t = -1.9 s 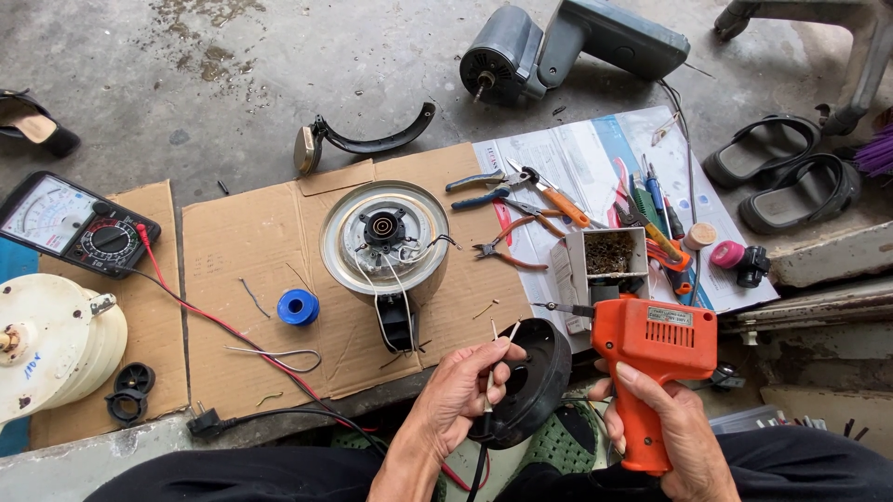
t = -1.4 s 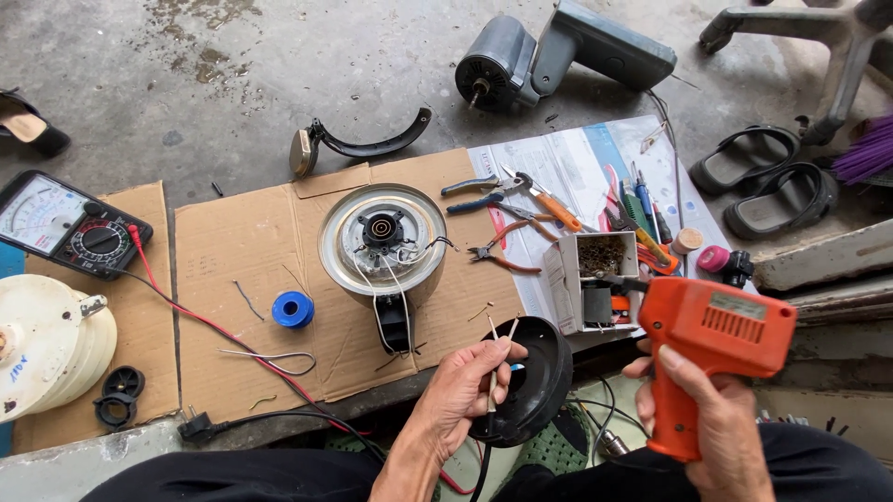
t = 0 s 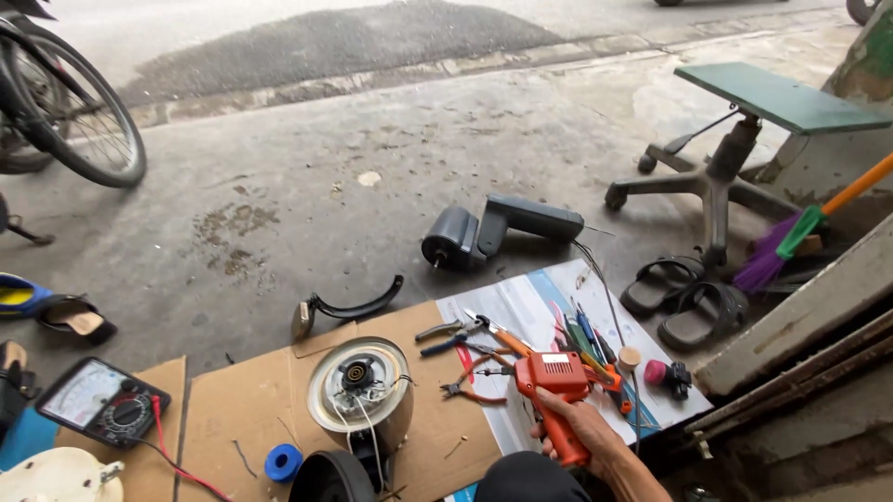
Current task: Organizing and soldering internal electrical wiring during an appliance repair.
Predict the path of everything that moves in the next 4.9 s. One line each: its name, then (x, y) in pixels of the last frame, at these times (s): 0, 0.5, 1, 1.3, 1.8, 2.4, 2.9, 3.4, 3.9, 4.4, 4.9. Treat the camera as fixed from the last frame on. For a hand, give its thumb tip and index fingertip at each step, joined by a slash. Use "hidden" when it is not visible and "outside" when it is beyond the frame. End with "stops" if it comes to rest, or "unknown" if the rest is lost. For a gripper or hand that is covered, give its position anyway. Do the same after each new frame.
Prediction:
orange soldering gun: (553, 382) (549, 364) stops
round black plastic kettle base cover: hidden (355, 425) (261, 319) (285, 321) (298, 323) (315, 315) (314, 324) (312, 329) (313, 329) (307, 337) (301, 341)
black power cord with stripped wire ends: hidden (306, 431) (257, 334) (284, 340) (297, 345) (307, 338) (308, 342) (305, 347) (301, 340) (292, 347) (286, 350)
right hand: (543, 389)/(540, 409) (549, 386)/(543, 370) (283, 359)/(289, 358) (326, 353)/(317, 350) (332, 354)/(320, 343) (348, 346)/(342, 330) (343, 351)/(334, 343) (341, 351)/(335, 346) (342, 348)/(338, 342) (337, 359)/(333, 348) (330, 363)/(328, 356)

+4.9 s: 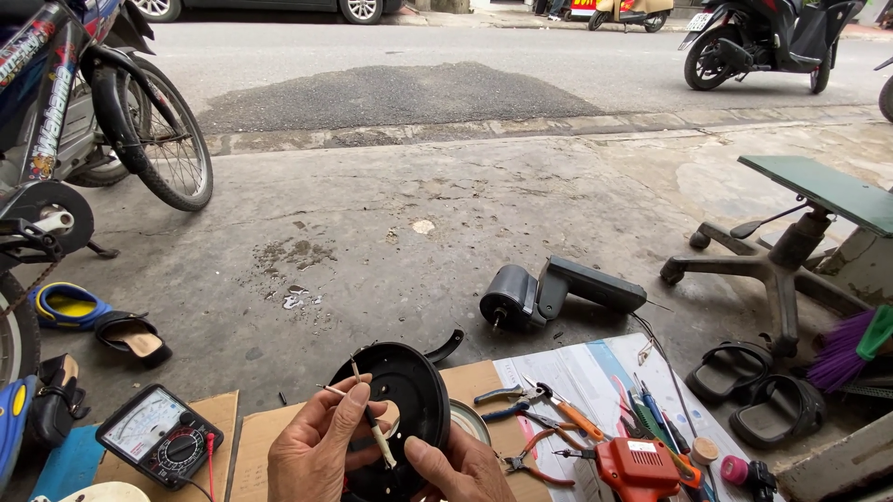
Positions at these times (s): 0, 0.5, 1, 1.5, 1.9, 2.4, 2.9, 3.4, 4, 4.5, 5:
round black plastic kettle base cover: (388, 416) (388, 420) (392, 422) (389, 424) (388, 426) (387, 427) (386, 432) outside outside outside outside
black power cord with stripped wire ends: (375, 425) (379, 424) (380, 427) (380, 427) (379, 427) (380, 429) (381, 439) outside outside outside outside
left hand: (360, 395)/(366, 388) (360, 390)/(374, 387) (358, 387)/(379, 380) (358, 389)/(380, 383) (360, 390)/(381, 388) (363, 390)/(382, 389) (371, 407)/(383, 393) outside outside outside (418, 495)/(421, 500)
right hand: (416, 444)/(406, 432) (421, 445)/(406, 440) (428, 438)/(414, 444) (428, 435)/(414, 444) (427, 436)/(412, 440) (428, 437)/(412, 445) (423, 445)/(413, 458) outside outside outside outside

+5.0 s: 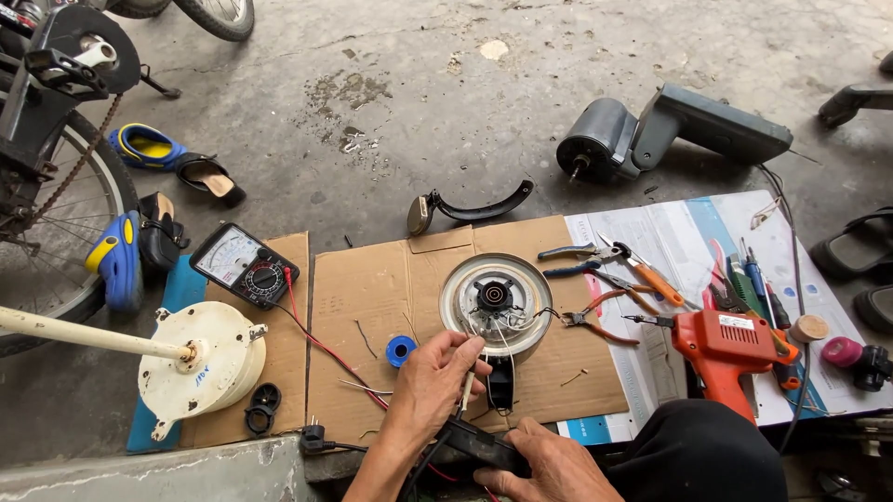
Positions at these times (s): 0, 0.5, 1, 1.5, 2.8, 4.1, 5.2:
black power cord with stripped wire ends: (467, 388) (456, 400) (448, 393) (445, 382) (443, 332) (443, 350) (437, 350)
left hand: (478, 344)/(482, 347) (477, 349)/(480, 370) (460, 340)/(468, 357) (458, 336)/(464, 343) (456, 330)/(459, 329) (459, 346)/(456, 347) (456, 347)/(456, 347)
right hand: (486, 482)/(507, 470) (535, 438)/(525, 391) (535, 323)/(532, 327) (531, 329)/(533, 330) (528, 333)/(532, 334) (521, 340)/(525, 344) (525, 323)/(522, 329)

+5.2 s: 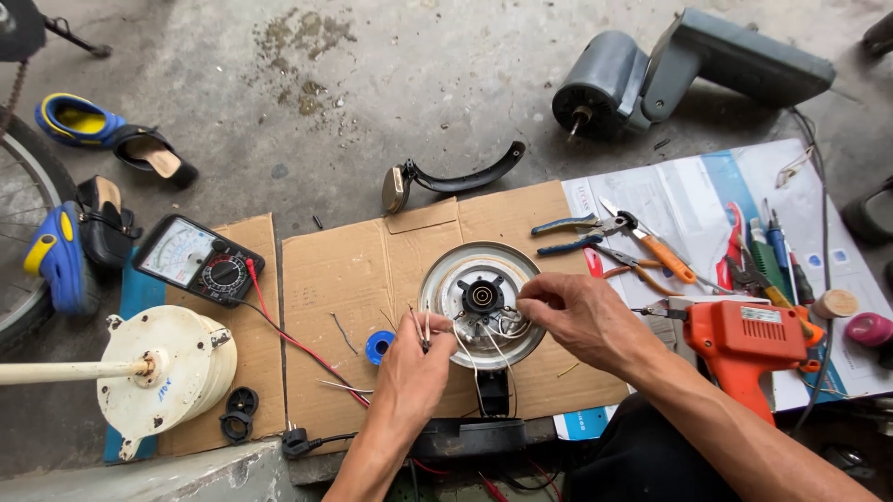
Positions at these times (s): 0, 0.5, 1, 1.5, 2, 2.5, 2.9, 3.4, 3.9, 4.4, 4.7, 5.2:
orange soldering gun: (742, 340) (742, 340) (742, 340) (742, 340) (742, 340) (749, 332) (799, 361) (701, 319) (665, 318) (654, 318) stops
round black plastic kettle base cover: (472, 438) (487, 489) (506, 460) (513, 458) (510, 424) stops
black power cord with stripped wire ends: (426, 339) (449, 446) (463, 449) (478, 427) (458, 396) (460, 384) (489, 334) (488, 321) stops
left hand: (446, 337)/(448, 332) (458, 406)/(496, 390) (459, 398)/(472, 380) (492, 372)/(495, 371) (482, 347)/(485, 340) (491, 337)/(491, 338) stops
right hand: (523, 307)/(520, 311) outside/(503, 478) outside/(539, 501) outside/(538, 494) (774, 378)/(780, 360) (734, 366)/(723, 382) (739, 389)/(731, 387) (653, 356)/(655, 341) (613, 352)/(613, 278) (611, 361)/(611, 281) (602, 367)/(601, 284) (603, 359)/(599, 276)

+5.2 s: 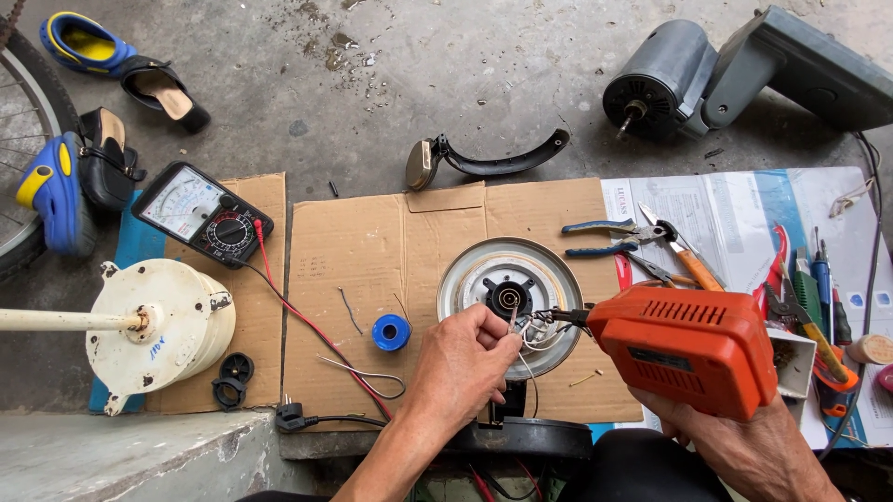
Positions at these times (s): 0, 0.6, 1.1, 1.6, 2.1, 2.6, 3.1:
right hand: (627, 385)/(634, 297) (630, 393)/(636, 318) (624, 395)/(635, 319) (647, 399)/(651, 359) (644, 403)/(650, 353) (641, 402)/(644, 358) (644, 399)/(646, 360)

